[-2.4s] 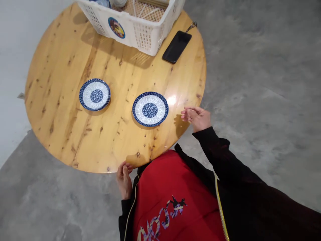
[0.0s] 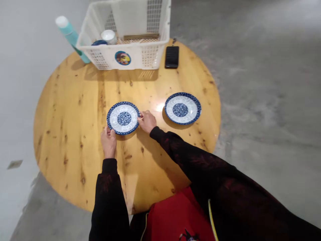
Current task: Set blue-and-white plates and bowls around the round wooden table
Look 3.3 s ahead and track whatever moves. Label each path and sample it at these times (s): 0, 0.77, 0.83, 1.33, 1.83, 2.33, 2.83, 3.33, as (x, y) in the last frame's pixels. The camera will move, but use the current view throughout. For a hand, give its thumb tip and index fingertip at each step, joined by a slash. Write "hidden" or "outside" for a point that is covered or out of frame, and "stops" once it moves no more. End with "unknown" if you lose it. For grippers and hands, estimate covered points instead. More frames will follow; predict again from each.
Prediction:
blue-and-white plate: (123, 118) (135, 155) (137, 160) stops
left hand: (114, 129)/(112, 126) (123, 161)/(115, 149) (125, 165)/(118, 153) (125, 165)/(121, 153) (124, 164)/(121, 153) (126, 164)/(122, 155) (126, 166)/(128, 163) unknown
right hand: (139, 118)/(139, 116) (152, 160)/(154, 157) (153, 166)/(156, 163) (150, 170)/(154, 167) (151, 169)/(153, 166) (151, 170)/(153, 166) (150, 170)/(151, 165) (153, 169)/(153, 167)

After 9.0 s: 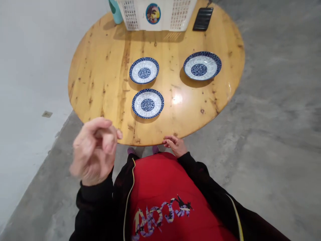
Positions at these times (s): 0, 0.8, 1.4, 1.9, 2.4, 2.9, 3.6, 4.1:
blue-and-white plate: (148, 104) (148, 104) (148, 104) (147, 101) (146, 101) (142, 101) stops
blue-and-white plate: (144, 71) (144, 71) (144, 71) (144, 71) (144, 71) (144, 71) (145, 73) (125, 68)
left hand: (90, 140)/(106, 125) (76, 143)/(84, 141) (108, 114)/(113, 116) (131, 99)/(134, 100) (134, 101)/(132, 102) (123, 75)/(126, 75) (130, 71)/(131, 67) (106, 63)/(110, 57)
right hand: (165, 140)/(164, 139) (138, 128)/(140, 130) (151, 112)/(152, 117) (149, 109)/(151, 112) (151, 110)/(152, 113) (159, 91)/(162, 92) (155, 77)/(156, 77) (128, 76)/(134, 77)

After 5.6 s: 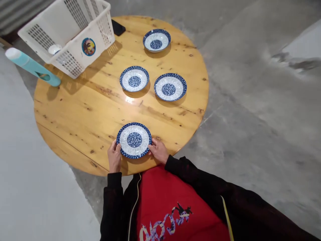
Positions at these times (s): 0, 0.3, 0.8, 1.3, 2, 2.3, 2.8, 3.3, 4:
blue-and-white plate: (134, 141) (133, 138) (130, 132) (129, 132) (129, 132) (129, 132) (130, 132) (128, 133) (128, 133)
left hand: (121, 144)/(122, 138) (120, 141)/(121, 136) (117, 133)/(120, 129) (116, 135)/(118, 133) (116, 138)/(118, 139) (116, 138)/(118, 138) (105, 145)/(108, 145) (117, 141)/(118, 142) (115, 141)/(116, 143)
right hand: (147, 146)/(147, 145) (146, 145)/(145, 144) (141, 141)/(140, 140) (140, 142)/(141, 137) (139, 143)/(138, 143) (138, 143)/(139, 142) (159, 152)/(161, 150) (135, 145)/(138, 142) (134, 144)/(137, 142)

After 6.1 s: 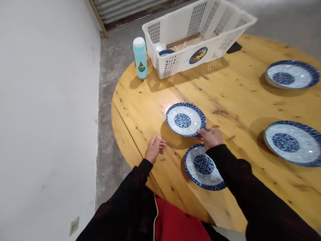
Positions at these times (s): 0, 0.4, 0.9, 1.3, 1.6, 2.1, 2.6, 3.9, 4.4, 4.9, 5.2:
blue-and-white plate: (205, 167) (205, 167) (205, 167) (205, 167) (205, 167) (205, 167) (205, 167) (207, 157) (201, 155) stops
blue-and-white plate: (186, 120) (153, 118) (146, 111) (147, 107) (146, 104) (148, 103) stops
left hand: (161, 135)/(163, 138) (143, 121)/(141, 126) (136, 114)/(134, 118) (136, 110)/(134, 113) (137, 108)/(136, 112) (140, 110)/(140, 110) (140, 110)/(139, 111) (138, 107)/(139, 112) (136, 111)/(137, 112) (135, 111)/(135, 113) (135, 116)/(136, 118)
right hand: (195, 130)/(197, 130) (161, 127)/(162, 127) (152, 119)/(154, 119) (153, 114)/(153, 113) (152, 120)/(153, 117) (152, 144)/(154, 142) (172, 161)/(174, 161) (195, 165)/(196, 170) (190, 162)/(190, 167) (184, 177)/(182, 178) (181, 182)/(181, 183)

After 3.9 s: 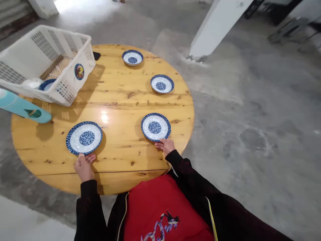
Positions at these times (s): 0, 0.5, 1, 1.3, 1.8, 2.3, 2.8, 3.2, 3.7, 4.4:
left hand: (83, 153)/(88, 155) (84, 158)/(86, 157) (84, 159)/(85, 159) (89, 162)/(92, 161) (141, 152)/(140, 153) (148, 140)/(149, 145) (147, 140)/(147, 144) (147, 140)/(147, 144) (141, 141)/(143, 142) (138, 141)/(140, 142)
right hand: (157, 138)/(160, 140) (154, 140)/(157, 142) (162, 151)/(162, 153) (164, 156)/(165, 156) (185, 150)/(184, 149) (201, 152)/(199, 152) (200, 151)/(197, 152) (200, 150)/(197, 151) (217, 153)/(212, 153) (225, 143)/(220, 145)

